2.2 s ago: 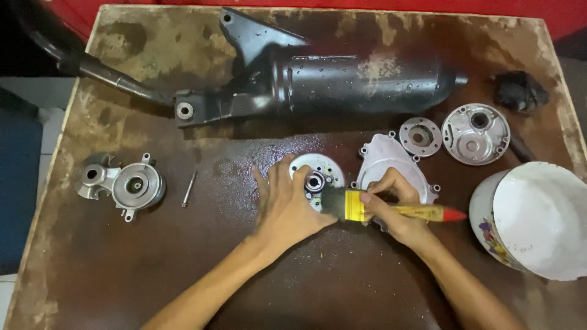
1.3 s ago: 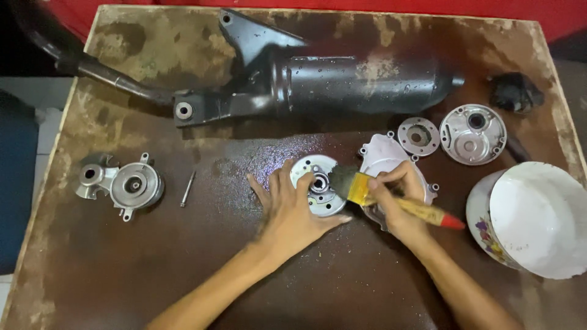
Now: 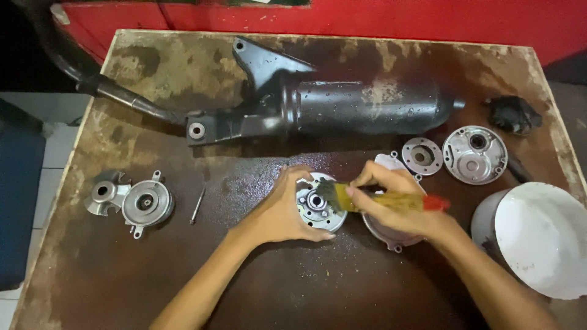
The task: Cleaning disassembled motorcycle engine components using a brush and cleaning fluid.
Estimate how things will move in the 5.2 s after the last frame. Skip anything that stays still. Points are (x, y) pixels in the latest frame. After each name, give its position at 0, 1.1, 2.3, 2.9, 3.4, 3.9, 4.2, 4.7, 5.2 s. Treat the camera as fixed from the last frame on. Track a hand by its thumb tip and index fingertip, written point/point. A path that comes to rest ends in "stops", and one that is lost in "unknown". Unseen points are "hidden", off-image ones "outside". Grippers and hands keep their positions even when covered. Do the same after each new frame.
yellow paintbrush with red tip: (383, 200) (395, 211) (396, 212) (392, 230) (393, 234) (387, 233) (381, 230) (377, 239) (394, 221)
round metal flywheel with holes: (317, 203) (319, 202) (320, 203) (322, 201) (324, 200) (323, 194) stops
left hand: (327, 240)/(309, 172) (318, 246)/(317, 172) (320, 245)/(319, 173) (323, 245)/(319, 174) (331, 239)/(323, 176) (339, 230)/(320, 173) (324, 233)/(322, 176) (321, 234)/(319, 189) (339, 232)/(314, 187)
right hand: (355, 180)/(360, 181) (367, 195)/(373, 198) (368, 195)/(376, 199) (363, 209)/(370, 211) (368, 205)/(376, 205) (363, 201)/(369, 203) (357, 205)/(364, 206) (353, 210)/(360, 210) (371, 200)/(376, 200)

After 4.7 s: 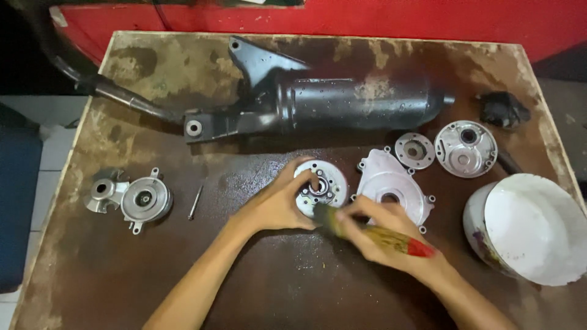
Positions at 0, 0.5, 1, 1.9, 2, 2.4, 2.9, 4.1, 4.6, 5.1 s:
yellow paintbrush with red tip: (372, 233) (389, 215) (395, 228) (382, 229) (387, 211) (377, 233) (376, 239) (365, 202) (366, 193) (402, 200)
left hand: (318, 229)/(316, 185) (336, 228)/(312, 184) (322, 231)/(314, 180) (321, 232)/(314, 176) (324, 232)/(315, 174) (323, 233)/(316, 174) (325, 234)/(314, 172) (325, 234)/(312, 167) stops
right hand: (349, 205)/(356, 205) (366, 195)/(371, 194) (375, 203)/(379, 207) (353, 221)/(359, 221) (359, 205)/(365, 203) (352, 213)/(358, 210) (355, 207)/(361, 204) (335, 197)/(341, 196) (336, 190)/(344, 183) (371, 189)/(378, 187)

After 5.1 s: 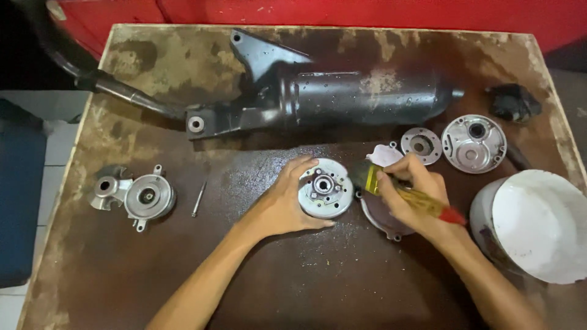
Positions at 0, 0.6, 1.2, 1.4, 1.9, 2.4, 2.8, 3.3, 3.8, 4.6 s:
yellow paintbrush with red tip: (405, 195) (393, 232) (401, 216) (374, 213) (340, 208) (529, 231) (574, 221) (378, 198) (375, 207) (398, 198)
round metal flywheel with holes: (325, 189) (324, 191) (331, 189) (306, 187) (228, 179) (215, 180) stops
metal cup housing with mounting tabs: (150, 197) (150, 197) (150, 197) (150, 197) (140, 190) (127, 181) (278, 181) (319, 176) stops
left hand: (328, 231)/(314, 159) (328, 232)/(317, 171) (335, 226)/(329, 183) (314, 223)/(306, 178) (224, 199)/(193, 159) (213, 193)/(200, 161) (262, 161)/(288, 141) (303, 156)/(325, 146) (300, 152)/(321, 138) (300, 152)/(320, 140)
right hand: (374, 184)/(381, 182) (372, 200)/(378, 200) (368, 199)/(378, 196) (344, 191)/(357, 188) (307, 191)/(317, 187) (483, 191)/(499, 196) (539, 205)/(550, 210) (359, 181)/(370, 182) (359, 187)/(367, 188) (377, 181)/(380, 185)

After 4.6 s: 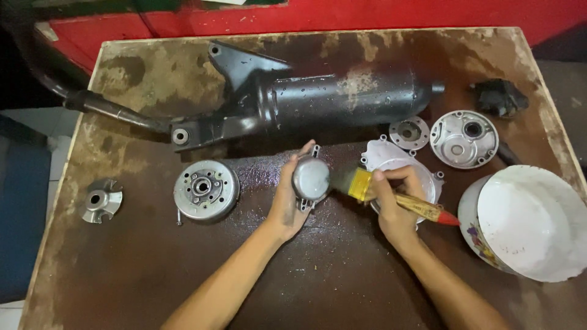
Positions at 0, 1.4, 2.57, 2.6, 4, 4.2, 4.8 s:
yellow paintbrush with red tip: (394, 198) (373, 222) (389, 203) (383, 212) (374, 214) (373, 223) (380, 221)
metal cup housing with mounting tabs: (312, 178) (316, 179) (316, 179) (316, 181) (321, 190) (321, 189) (309, 187)
left hand: (291, 156)/(312, 144) (299, 164)/(312, 144) (289, 153)/(311, 152) (289, 154)/(313, 151) (306, 167)/(321, 165) (307, 165)/(329, 167) (286, 163)/(316, 164)
right hand: (372, 181)/(376, 186) (352, 211)/(357, 208) (381, 175)/(386, 175) (371, 186)/(377, 182) (352, 197)/(354, 196) (351, 202)/(356, 200) (361, 196)/(365, 194)

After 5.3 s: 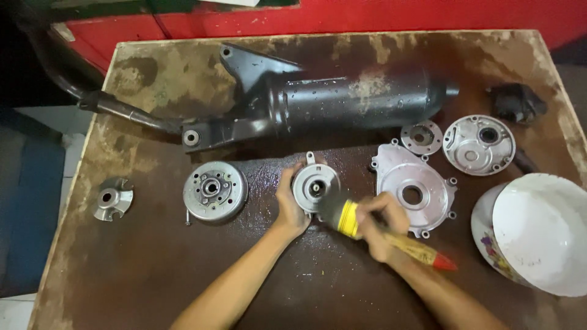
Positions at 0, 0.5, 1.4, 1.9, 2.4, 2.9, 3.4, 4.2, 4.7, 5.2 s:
yellow paintbrush with red tip: (385, 236) (374, 236) (389, 213) (390, 223) (380, 227) (378, 229) (382, 234) (394, 221) (381, 218) (384, 214)
metal cup housing with mounting tabs: (316, 188) (319, 187) (323, 188) (317, 184) (325, 188) (331, 194) (325, 192) (316, 185) (327, 189) (322, 187)
left hand: (291, 165)/(318, 162) (295, 165)/(321, 162) (301, 165)/(326, 165) (293, 162)/(321, 160) (304, 165)/(327, 163) (314, 170)/(332, 171) (305, 167)/(328, 169) (292, 163)/(322, 164) (304, 167)/(329, 167) (299, 163)/(324, 163)
right hand: (366, 201)/(369, 203) (359, 205)/(364, 205) (369, 191)/(372, 190) (369, 198)/(371, 195) (365, 198)/(369, 198) (365, 200)/(369, 199) (364, 206)/(366, 205) (367, 201)/(368, 200) (357, 206)/(360, 204) (364, 199)/(366, 197)

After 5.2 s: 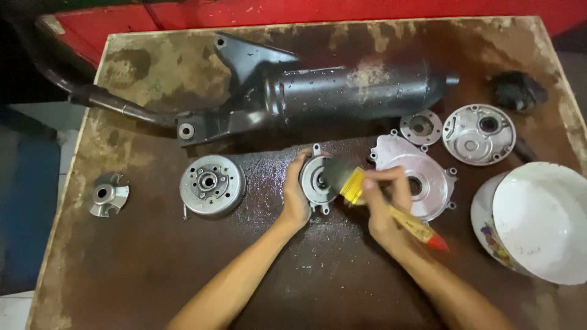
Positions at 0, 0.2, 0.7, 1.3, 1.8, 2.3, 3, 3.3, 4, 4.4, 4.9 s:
yellow paintbrush with red tip: (383, 206) (380, 219) (376, 213) (360, 253) (360, 254) (359, 250) (378, 224) (376, 224) (385, 223) (395, 220) (392, 216)
left hand: (297, 155)/(322, 155) (293, 156)/(318, 152) (294, 157)/(318, 154) (302, 164)/(312, 152) (288, 158)/(315, 154) (306, 168)/(309, 151) (286, 156)/(314, 154) (298, 159)/(325, 159) (313, 160)/(333, 148) (310, 156)/(318, 146) (317, 161)/(328, 155)
right hand: (363, 191)/(365, 189) (354, 204)/(353, 204) (349, 205)/(351, 201) (337, 222)/(340, 219) (337, 225)/(341, 220) (340, 219)/(342, 217) (359, 196)/(361, 194) (361, 193)/(364, 193) (365, 195)/(369, 195) (373, 200)/(375, 196) (370, 198)/(372, 192)

